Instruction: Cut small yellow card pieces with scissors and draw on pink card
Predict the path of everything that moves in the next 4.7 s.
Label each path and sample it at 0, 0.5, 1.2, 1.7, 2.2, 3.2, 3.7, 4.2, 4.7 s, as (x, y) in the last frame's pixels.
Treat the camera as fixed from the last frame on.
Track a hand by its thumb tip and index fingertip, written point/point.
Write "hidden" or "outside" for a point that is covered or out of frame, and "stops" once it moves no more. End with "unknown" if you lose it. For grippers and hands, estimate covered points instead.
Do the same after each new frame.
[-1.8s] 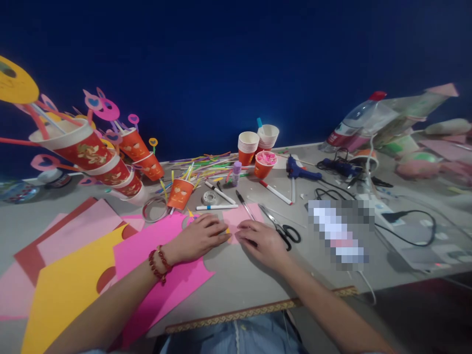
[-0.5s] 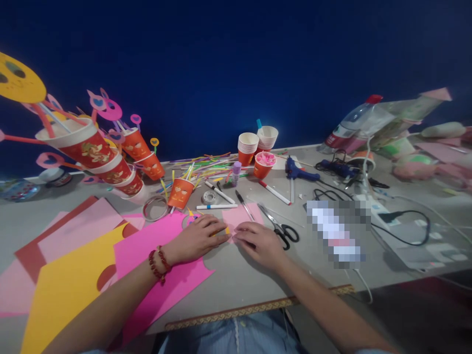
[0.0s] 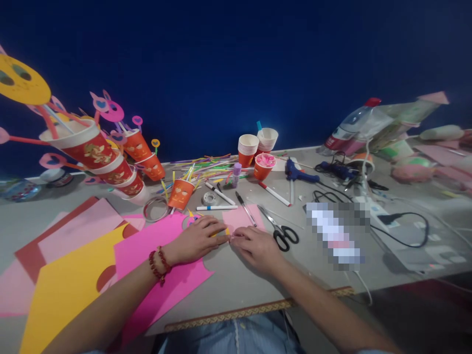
black and clear pen: (246, 207) (246, 207) (246, 207) (244, 208) (259, 222) (248, 226) (247, 226) (249, 233) (250, 243)
left hand: (216, 243)/(231, 238) (222, 249)/(229, 239) (225, 254)/(230, 239) (226, 257)/(230, 240) (226, 259)/(229, 240) (227, 265)/(229, 239) stops
right hand: (236, 244)/(231, 244) (236, 244)/(233, 247) (236, 243)/(233, 247) (247, 211)/(240, 200) (250, 219)/(251, 220) (239, 224)/(239, 229) (238, 225)/(238, 230) (239, 230)/(238, 235) (238, 237)/(238, 243)

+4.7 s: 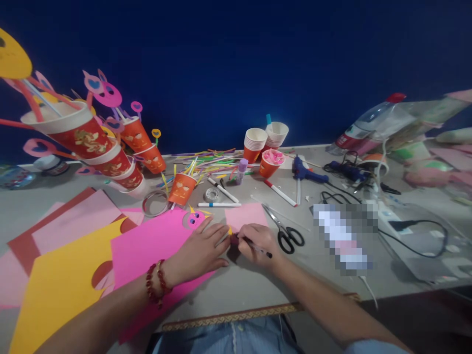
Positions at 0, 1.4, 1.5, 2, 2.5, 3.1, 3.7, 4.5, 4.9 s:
black and clear pen: (254, 245) (250, 216) (249, 217) (251, 216) (246, 233) (246, 229) (249, 214) (242, 218) (241, 218)
left hand: (229, 264)/(232, 240) (227, 263)/(231, 239) (227, 264)/(231, 239) (228, 265)/(231, 239) (229, 267)/(230, 239) (238, 281)/(236, 245) (242, 288)/(236, 248) stops
right hand: (241, 238)/(241, 244) (241, 219)/(239, 223) (240, 219)/(239, 224) (240, 215)/(235, 219) (237, 226)/(233, 231) (236, 224)/(234, 231) (237, 213)/(229, 211) (232, 221)/(233, 228) (231, 222)/(233, 229)

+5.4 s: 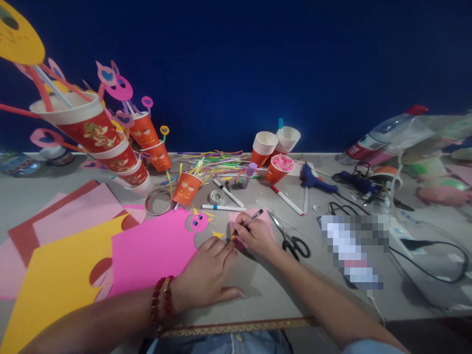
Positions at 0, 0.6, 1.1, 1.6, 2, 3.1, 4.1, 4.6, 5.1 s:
black and clear pen: (247, 223) (249, 220) (250, 220) (251, 220) (255, 220) (257, 249) (256, 240) (265, 237) (261, 260)
left hand: (245, 298)/(239, 255) (245, 298)/(239, 253) (245, 298)/(239, 252) (245, 299)/(239, 254) (245, 297)/(238, 253) (219, 243)/(230, 237) (217, 235)/(230, 231) stops
right hand: (238, 225)/(239, 233) (239, 222)/(243, 235) (240, 221)/(241, 230) (240, 220)/(240, 230) (243, 220)/(242, 227) (245, 238)/(239, 240) (240, 240)/(240, 244) (246, 233)/(248, 231) (243, 247)/(235, 246)

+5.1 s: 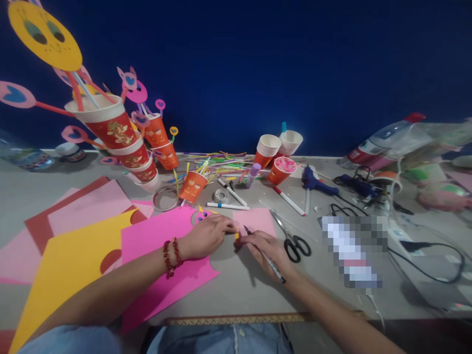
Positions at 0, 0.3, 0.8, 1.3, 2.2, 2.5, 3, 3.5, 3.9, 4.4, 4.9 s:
black and clear pen: (264, 255) (270, 250) (259, 235) (255, 235) (254, 235) (255, 235) (255, 237) (255, 237) (256, 237) (270, 232) (271, 248)
left hand: (221, 232)/(235, 229) (221, 232)/(235, 229) (221, 232)/(236, 228) (221, 232)/(235, 228) (221, 232)/(235, 228) (221, 232)/(235, 228) (221, 231)/(235, 228) (221, 231)/(236, 228) (221, 232)/(235, 228) (222, 231)/(236, 230) (231, 241)/(239, 243)
right hand: (247, 242)/(239, 241) (254, 241)/(242, 235) (245, 235)/(240, 237) (243, 235)/(239, 238) (243, 235)/(239, 240) (244, 236)/(239, 241) (244, 238)/(239, 242) (244, 239)/(240, 243) (244, 240)/(240, 245) (252, 232)/(248, 238) (263, 240)/(251, 233)

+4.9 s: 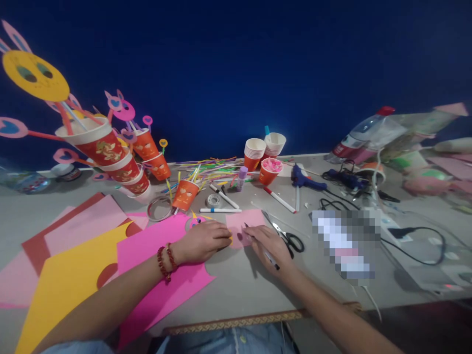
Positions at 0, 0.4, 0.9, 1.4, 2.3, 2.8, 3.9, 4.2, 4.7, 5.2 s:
black and clear pen: (262, 247) (263, 247) (265, 245) (264, 245) (264, 245) (264, 245) (256, 231) (256, 231) (258, 234) (260, 239)
right hand: (254, 240)/(242, 234) (255, 238)/(244, 234) (256, 237)/(246, 234) (255, 237)/(245, 233) (252, 238)/(243, 233) (252, 238)/(243, 233) (245, 230)/(244, 234) (243, 230)/(243, 235) (244, 232)/(242, 237) (245, 237)/(244, 242)

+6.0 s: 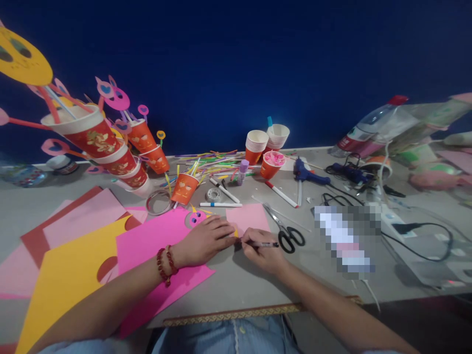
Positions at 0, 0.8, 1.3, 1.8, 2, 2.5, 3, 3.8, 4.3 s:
black and clear pen: (260, 244) (257, 219) (254, 220) (254, 219) (255, 219) (257, 220) (263, 249) (254, 255) (255, 254)
left hand: (226, 244)/(240, 240) (226, 244)/(237, 239) (226, 244)/(237, 238) (227, 244)/(237, 239) (226, 244)/(236, 240) (227, 245)/(237, 240) (226, 244)/(241, 239) (238, 225)/(237, 225) (242, 230)/(238, 226)
right hand: (246, 242)/(245, 248) (244, 222)/(245, 226) (243, 222)/(244, 227) (243, 222)/(243, 226) (243, 221)/(244, 226) (245, 221)/(245, 225) (250, 236)/(242, 234) (245, 243)/(237, 241) (246, 243)/(236, 240)

